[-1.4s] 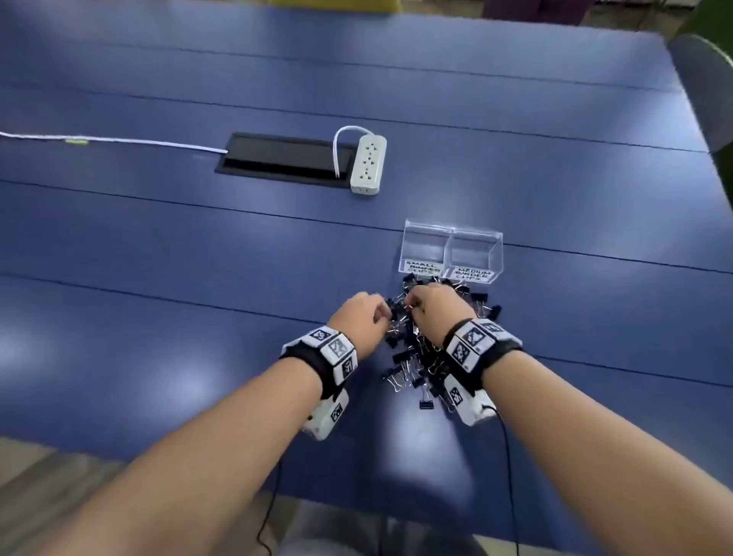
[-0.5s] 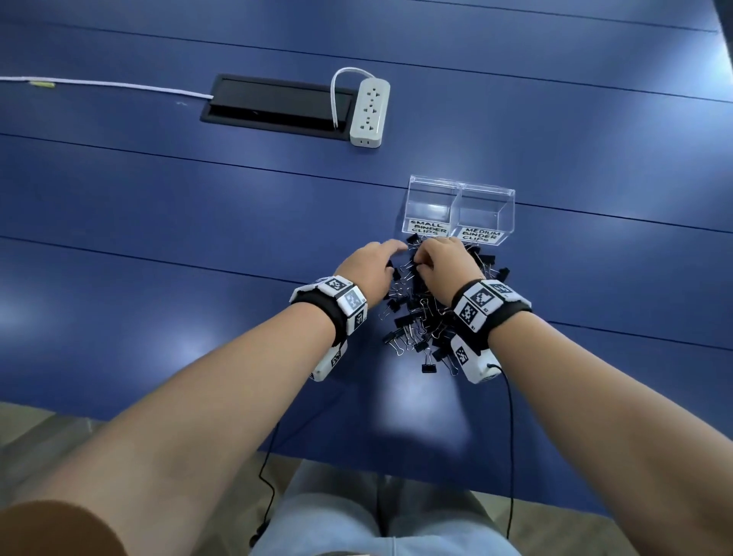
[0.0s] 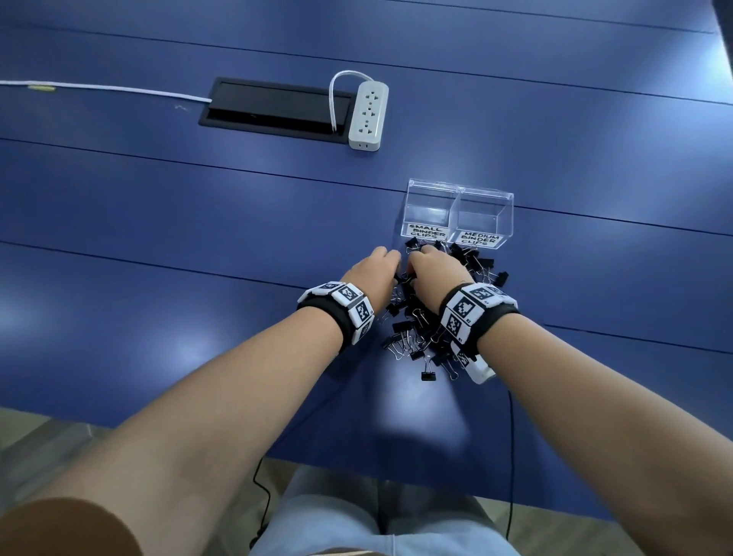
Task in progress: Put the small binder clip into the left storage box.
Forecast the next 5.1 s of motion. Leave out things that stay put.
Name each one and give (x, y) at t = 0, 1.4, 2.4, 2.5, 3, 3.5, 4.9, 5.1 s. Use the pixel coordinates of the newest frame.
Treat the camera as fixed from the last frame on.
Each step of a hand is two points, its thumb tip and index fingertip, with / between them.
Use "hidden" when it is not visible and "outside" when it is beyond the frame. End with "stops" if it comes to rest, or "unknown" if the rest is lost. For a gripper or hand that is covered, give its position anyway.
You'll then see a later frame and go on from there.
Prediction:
left hand: (383, 278)/(389, 274) (431, 202)/(442, 206) (398, 272)/(400, 265) (396, 263)/(400, 258) (394, 191)/(414, 190) (417, 213)/(430, 212) (381, 303)/(375, 294) (370, 297)/(374, 292)
right hand: (419, 278)/(415, 268) (453, 262)/(443, 259) (442, 222)/(441, 225) (444, 203)/(441, 204) (423, 266)/(414, 257) (461, 213)/(454, 220) (405, 285)/(397, 288) (403, 296)/(403, 293)

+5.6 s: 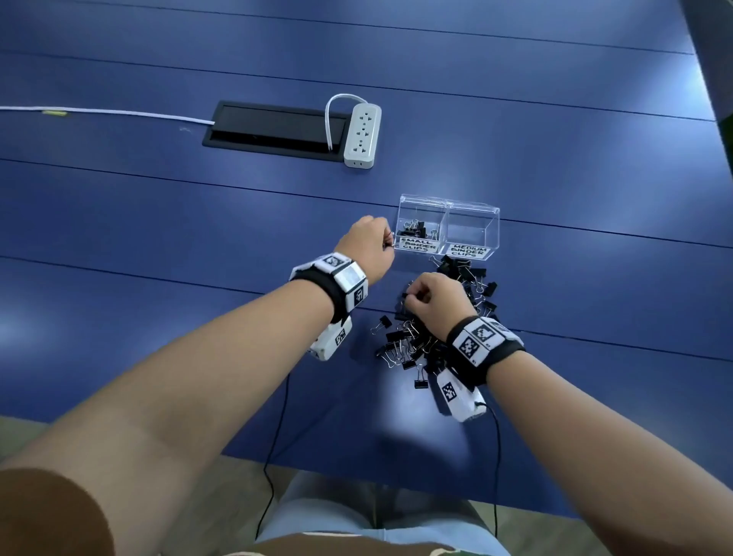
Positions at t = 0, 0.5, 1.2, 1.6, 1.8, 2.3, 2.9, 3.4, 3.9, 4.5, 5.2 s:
medium black binder clip: hidden hidden hidden hidden hidden hidden hidden hidden hidden (398, 313) (390, 299)
small black binder clip: (389, 242) (418, 227) hidden hidden hidden hidden hidden hidden hidden hidden hidden
small black binder clip: hidden hidden hidden (379, 326) (379, 326) (378, 324) (376, 289) (424, 219) hidden hidden hidden
small black binder clip: hidden hidden hidden hidden hidden hidden (410, 325) (462, 246) hidden hidden hidden
left hand: (385, 244)/(387, 243) (407, 228)/(416, 222) (391, 318)/(398, 312) (385, 299)/(380, 295) (371, 302)/(372, 303) (380, 327)/(374, 314) (376, 294)/(374, 284) (417, 220)/(422, 211) (396, 278)/(406, 279) (394, 308)/(392, 307) (381, 327)/(384, 318)
right hand: (410, 297)/(412, 298) (444, 221)/(438, 221) (427, 280)/(414, 274) (413, 280)/(416, 276) (410, 306)/(402, 316) (401, 326)/(403, 320) (390, 328)/(403, 331) (458, 233)/(451, 236) (428, 215)/(415, 207) (437, 316)/(425, 310) (426, 334)/(422, 327)

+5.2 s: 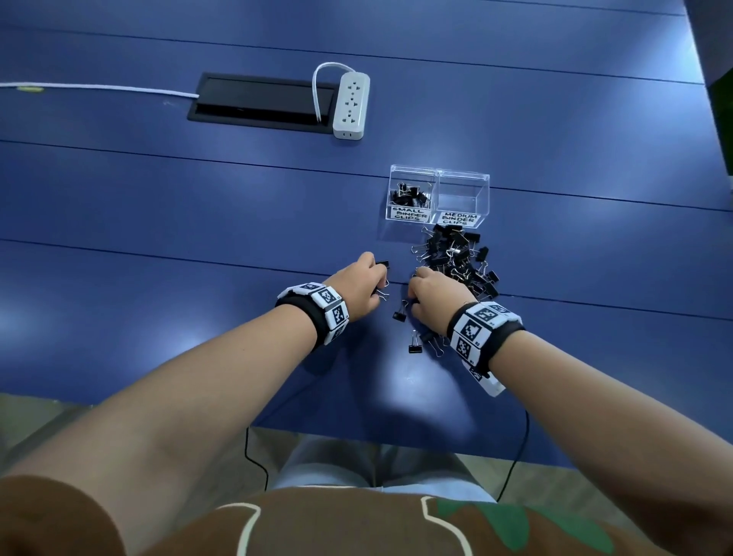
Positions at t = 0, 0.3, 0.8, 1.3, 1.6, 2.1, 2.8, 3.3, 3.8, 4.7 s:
small black binder clip: (415, 347) (415, 347) (415, 347) (415, 347) (415, 347) (415, 347) (406, 334) hidden hidden hidden
small black binder clip: (399, 315) (399, 315) (405, 309) (398, 255) hidden hidden hidden hidden hidden hidden
left hand: (375, 295)/(378, 287) (381, 290)/(389, 283) (403, 313)/(394, 301) (390, 251)/(387, 252) (396, 179)/(392, 182) (410, 255)/(415, 253) (408, 340)/(403, 331) (404, 297)/(405, 301) (420, 295)/(415, 289) (405, 259)/(400, 260)
right hand: (419, 300)/(415, 294) (412, 290)/(414, 286) (462, 228)/(451, 231) (440, 179)/(424, 179) (423, 270)/(419, 264) (437, 271)/(442, 274) (448, 338)/(450, 330) (441, 309)/(436, 295) (439, 306)/(446, 293) (427, 277)/(427, 272)

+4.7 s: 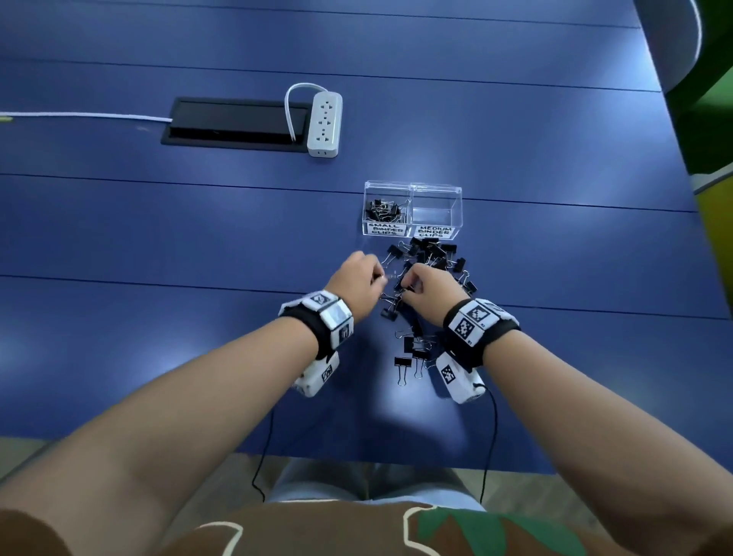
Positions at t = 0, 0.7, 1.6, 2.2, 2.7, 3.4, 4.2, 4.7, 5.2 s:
left hand: (383, 275)/(378, 276) (381, 221)/(387, 218) (391, 288)/(396, 282) (400, 283)/(400, 277) (401, 263)/(402, 258) (396, 265)/(397, 258) (407, 264)/(407, 258) (397, 289)/(397, 281) (388, 204)/(388, 195)
right hand: (405, 291)/(405, 286) (404, 190)/(389, 183) (455, 293)/(449, 278) (418, 305)/(426, 295) (433, 302)/(429, 296) (422, 283)/(412, 280) (430, 284)/(439, 283) (422, 252)/(421, 250) (417, 256)/(420, 263)

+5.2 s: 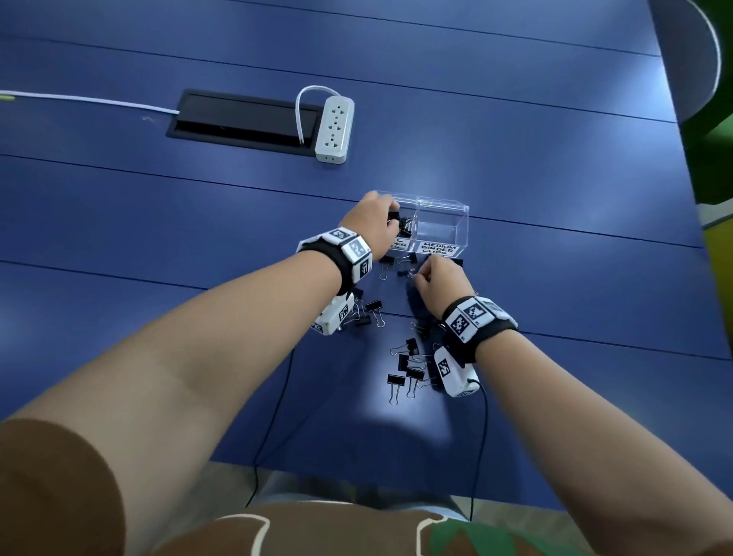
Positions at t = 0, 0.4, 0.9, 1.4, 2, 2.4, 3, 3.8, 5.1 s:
left hand: (394, 218)/(394, 208) (383, 236)/(389, 229) (386, 285)/(394, 279) (397, 283)/(400, 263) (399, 302)/(405, 290) (401, 300)/(404, 292) (394, 208)/(402, 204) (419, 315)/(419, 301) (382, 216)/(394, 211)
right hand: (419, 273)/(422, 281) (419, 221)/(417, 225) (433, 217)/(420, 216) (457, 292)/(446, 289) (437, 285)/(445, 285) (424, 242)/(428, 243) (450, 267)/(436, 261) (431, 280)/(423, 272) (446, 260)/(435, 262)

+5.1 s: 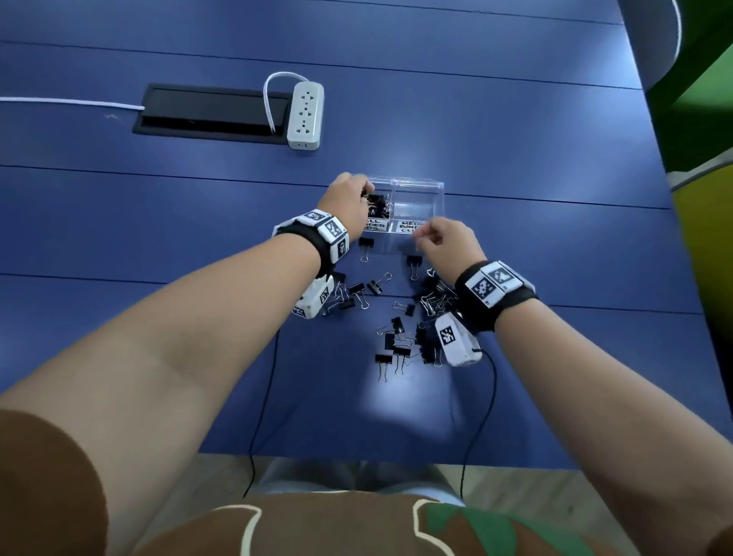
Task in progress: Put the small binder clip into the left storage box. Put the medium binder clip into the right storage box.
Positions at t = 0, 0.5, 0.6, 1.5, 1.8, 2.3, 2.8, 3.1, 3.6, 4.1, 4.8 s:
small black binder clip: hidden hidden hidden hidden hidden hidden (434, 243) (382, 197) hidden hidden hidden
left hand: (357, 198)/(370, 192) (415, 309)/(414, 302) (417, 312)/(414, 298) (396, 299)/(389, 285) (400, 300)/(392, 287) (405, 299)/(403, 302) (391, 303)/(388, 294) (358, 243)/(362, 243) (364, 194)/(377, 187) (438, 289)/(424, 274) (395, 253)/(404, 262)
right hand: (424, 237)/(414, 240) (448, 295)/(433, 293) (450, 293)/(436, 292) (477, 311)/(479, 300) (460, 308)/(460, 298) (439, 310)/(436, 301) (434, 251)/(433, 248) (390, 197)/(379, 192) (465, 248)/(452, 248) (453, 286)/(454, 270) (464, 275)/(455, 273)

